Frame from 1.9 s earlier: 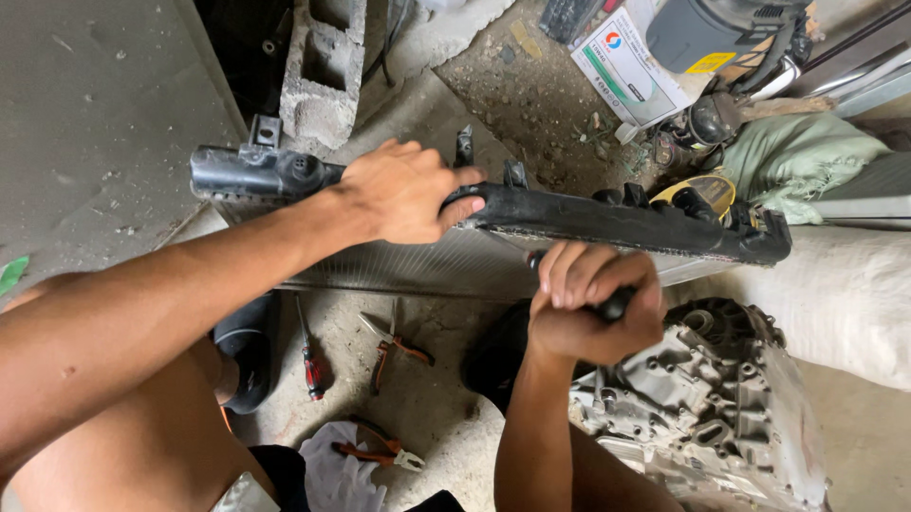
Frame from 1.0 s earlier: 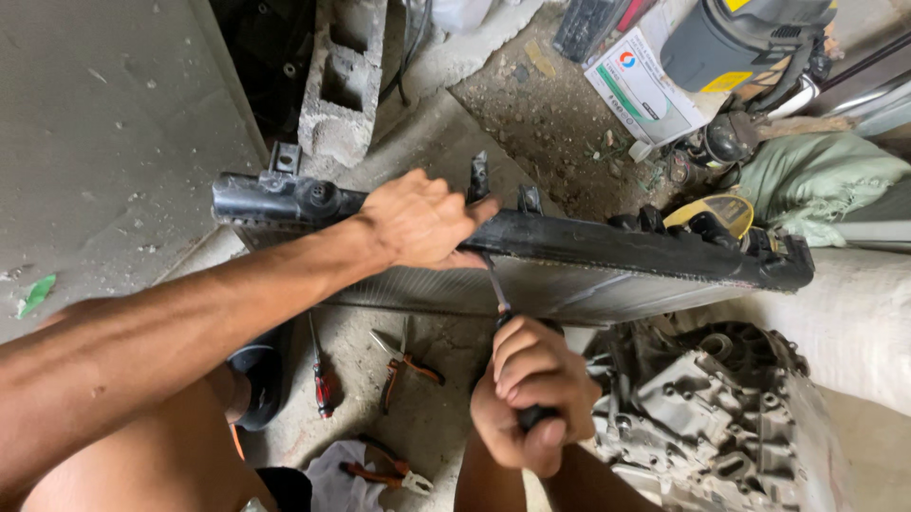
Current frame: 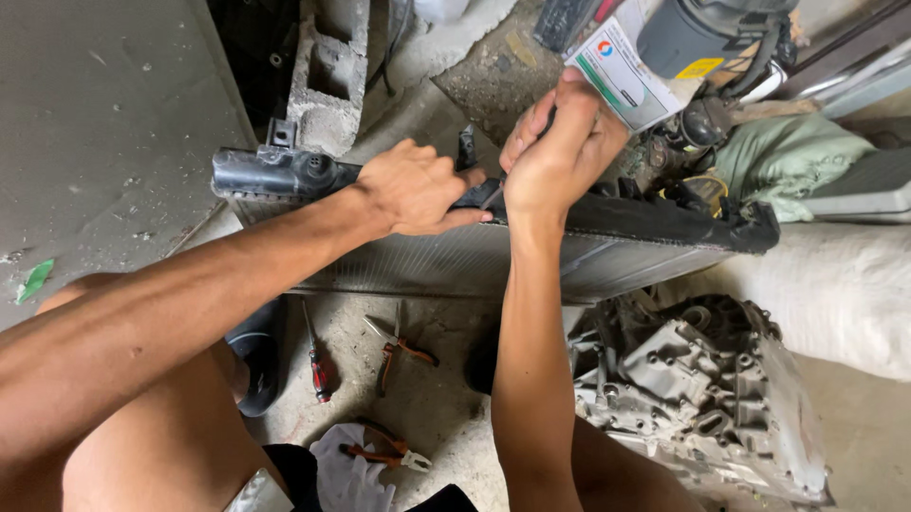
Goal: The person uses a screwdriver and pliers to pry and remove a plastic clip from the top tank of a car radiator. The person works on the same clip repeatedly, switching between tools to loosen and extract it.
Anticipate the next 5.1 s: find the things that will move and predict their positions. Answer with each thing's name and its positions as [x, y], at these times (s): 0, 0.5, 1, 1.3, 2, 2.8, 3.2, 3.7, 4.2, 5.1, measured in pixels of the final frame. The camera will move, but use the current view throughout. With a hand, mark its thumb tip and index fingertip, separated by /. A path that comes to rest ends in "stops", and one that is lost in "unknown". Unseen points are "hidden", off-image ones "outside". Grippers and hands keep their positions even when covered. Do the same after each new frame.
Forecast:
black-handled screwdriver with red trim: [518, 165] [541, 215] [526, 264] [486, 288] [522, 176] [518, 138] [543, 200] [518, 271] [527, 232] [513, 138]
left hand: [485, 222]/[476, 180] [489, 220]/[480, 179] [481, 247]/[471, 182] [466, 247]/[469, 180] [482, 228]/[472, 186] [492, 236]/[477, 199] [481, 203]/[478, 178] [480, 246]/[472, 181] [482, 241]/[478, 190] [486, 211]/[476, 172]
right hand: [584, 79]/[550, 121] [649, 175]/[587, 198] [603, 295]/[547, 286] [526, 390]/[483, 348] [597, 118]/[547, 151] [592, 30]/[548, 62] [648, 154]/[590, 172] [588, 291]/[544, 292] [600, 187]/[564, 216] outside/[540, 55]

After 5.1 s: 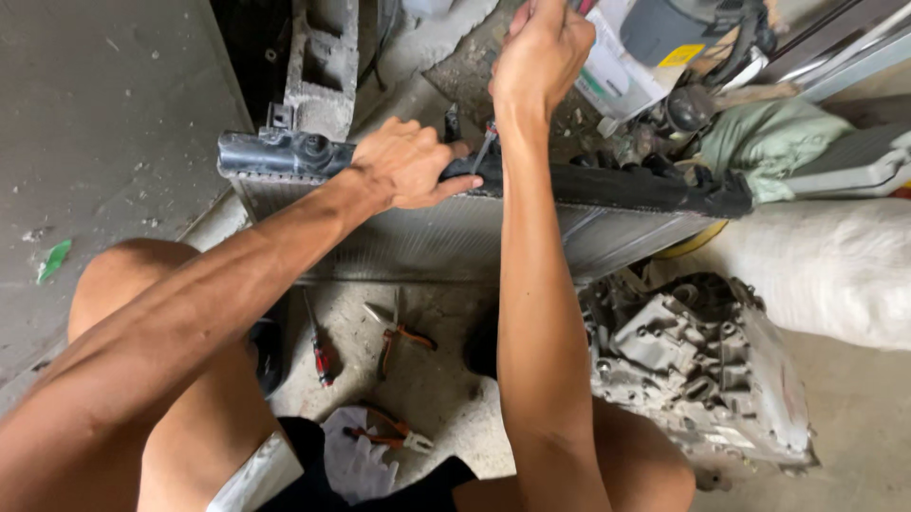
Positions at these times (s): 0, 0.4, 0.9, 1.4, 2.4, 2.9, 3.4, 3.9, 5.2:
car radiator with black plastic tank: [484, 216] [488, 218] [487, 219] [484, 216] [494, 228] [492, 228] [493, 225] [495, 221] [503, 222]
black-handled screwdriver with red trim: [501, 114] [512, 138] [512, 119] [501, 108] [555, 200] [514, 222] [498, 228] [483, 231] [460, 245]
left hand: [479, 186]/[468, 152] [480, 190]/[470, 149] [486, 178]/[480, 152] [478, 174]/[466, 147] [467, 174]/[470, 138] [468, 212]/[479, 162] [463, 224]/[482, 153] [442, 208]/[484, 156] [446, 212]/[464, 130]
right hand: outside/[523, 34] [587, 52]/[553, 82] outside/[557, 41] outside/[542, 34] [662, 122]/[624, 162] [619, 207]/[564, 221] [593, 233]/[546, 245] [552, 244]/[512, 263] [480, 294]/[457, 297]

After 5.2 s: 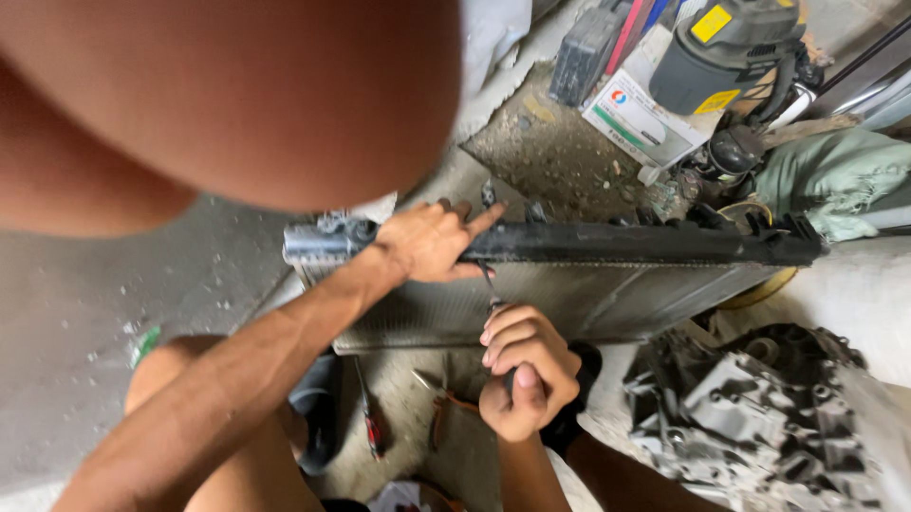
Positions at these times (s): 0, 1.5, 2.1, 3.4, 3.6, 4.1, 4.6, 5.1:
black-handled screwdriver with red trim: [500, 316] [515, 222] [521, 227] [514, 301] [522, 272] [516, 207] [526, 203] [535, 247]
left hand: [487, 278]/[499, 201] [494, 264]/[493, 210] [493, 247]/[497, 207] [485, 283]/[499, 212] [492, 274]/[499, 213] [499, 258]/[504, 213] [510, 249]/[513, 206] [495, 239]/[510, 217]
right hand: [522, 365]/[501, 367] [571, 164]/[541, 198] [586, 157]/[548, 193] [578, 332]/[533, 333] [581, 255]/[541, 275] [578, 135]/[545, 162] [587, 119]/[562, 139] [632, 217]/[581, 235]

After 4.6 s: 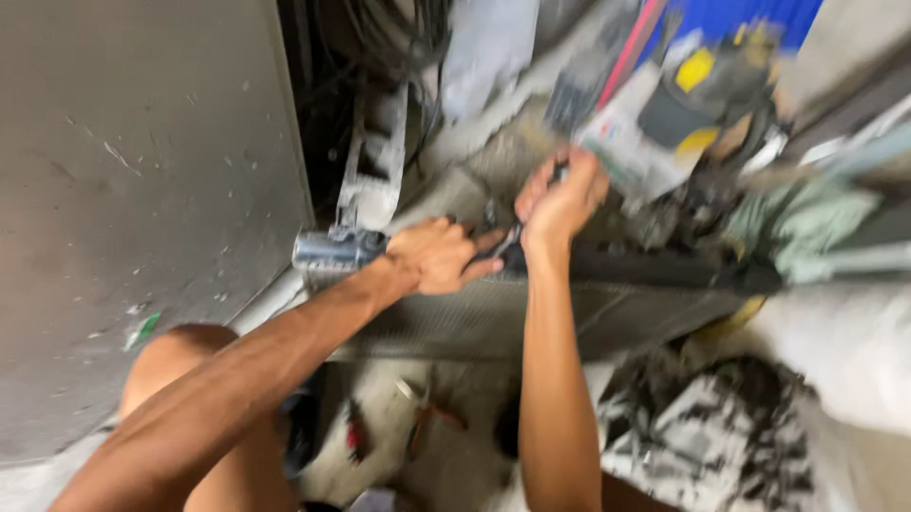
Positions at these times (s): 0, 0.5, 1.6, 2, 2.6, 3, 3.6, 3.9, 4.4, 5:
black-handled screwdriver with red trim: [524, 222] [533, 264] [519, 290] [511, 230] [526, 216] [527, 261] [518, 291] [510, 307] [498, 248] [489, 226]
left hand: [506, 264]/[511, 224] [493, 254]/[507, 234] [490, 293]/[500, 236] [496, 274]/[499, 228] [507, 271]/[516, 233] [494, 251]/[508, 235] [478, 294]/[509, 238] [485, 293]/[499, 225] [465, 295]/[445, 277] [464, 280]/[454, 256]
right hand: [585, 151]/[561, 167] [622, 242]/[575, 256] [577, 262]/[544, 286] [566, 151]/[536, 181] [588, 128]/[561, 162] [610, 217]/[577, 240] [579, 275]/[552, 294] [554, 324]/[521, 333] [518, 196]/[501, 225] [505, 152]/[486, 172]

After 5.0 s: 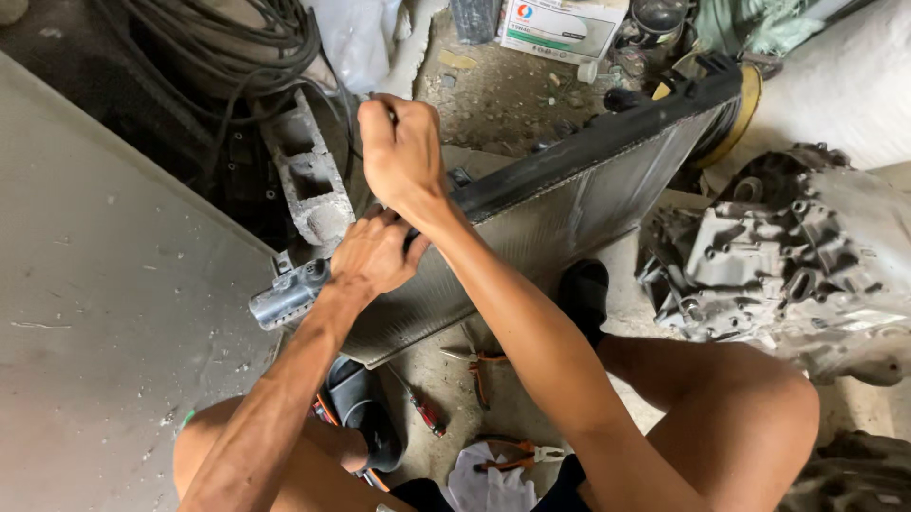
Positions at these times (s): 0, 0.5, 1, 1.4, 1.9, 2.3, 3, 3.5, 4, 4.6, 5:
car radiator with black plastic tank: [515, 228] [505, 222] [503, 227] stops
black-handled screwdriver with red trim: [406, 178] [429, 174] [422, 165] [420, 162] [448, 168] [459, 198] [462, 222] [449, 232] [453, 236] [422, 205] [406, 179]
left hand: [429, 237]/[413, 219] [442, 226]/[425, 204] [444, 219]/[428, 193] [444, 221]/[429, 198] [433, 208]/[438, 180] [419, 201]/[398, 187] [415, 206]/[414, 211] [440, 242]/[412, 194] [444, 246]/[411, 209] [443, 241]/[415, 212] [435, 226]/[410, 205]
right hand: [374, 100]/[374, 128] [401, 101]/[401, 141] [404, 71]/[402, 117] [397, 59]/[398, 104] [438, 69]/[443, 110] [478, 102]/[473, 144] [499, 165]/[479, 209] [483, 185]/[465, 228] [478, 198]/[465, 236] [438, 126]/[427, 173] [408, 78]/[403, 123]

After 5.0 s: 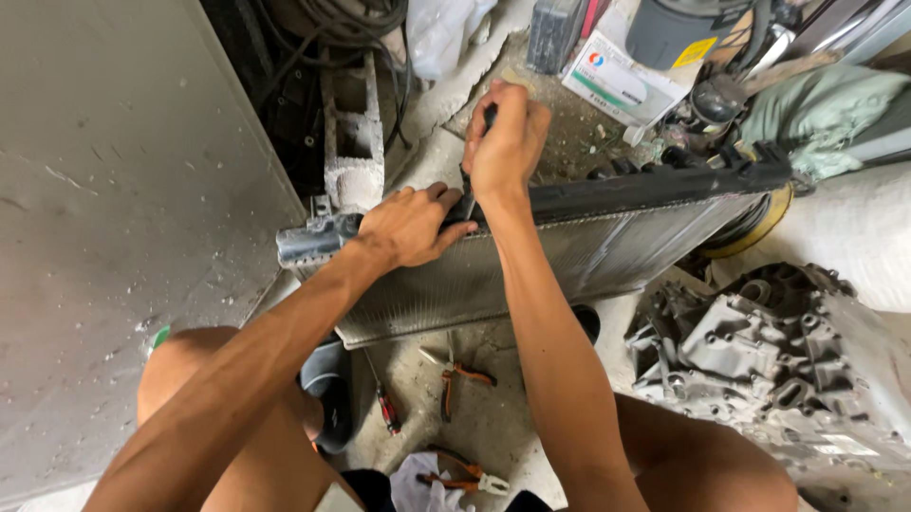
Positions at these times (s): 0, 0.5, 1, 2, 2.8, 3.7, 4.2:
black-handled screwdriver with red trim: [475, 174] [475, 162] [500, 198] [480, 185] [503, 183] [495, 443] [495, 443]
right hand: [508, 81]/[486, 121] [482, 61]/[464, 107] [558, 111]/[528, 151] [524, 80]/[499, 121] [523, 67]/[499, 131] [440, 391]/[451, 383] [423, 448]/[436, 437]

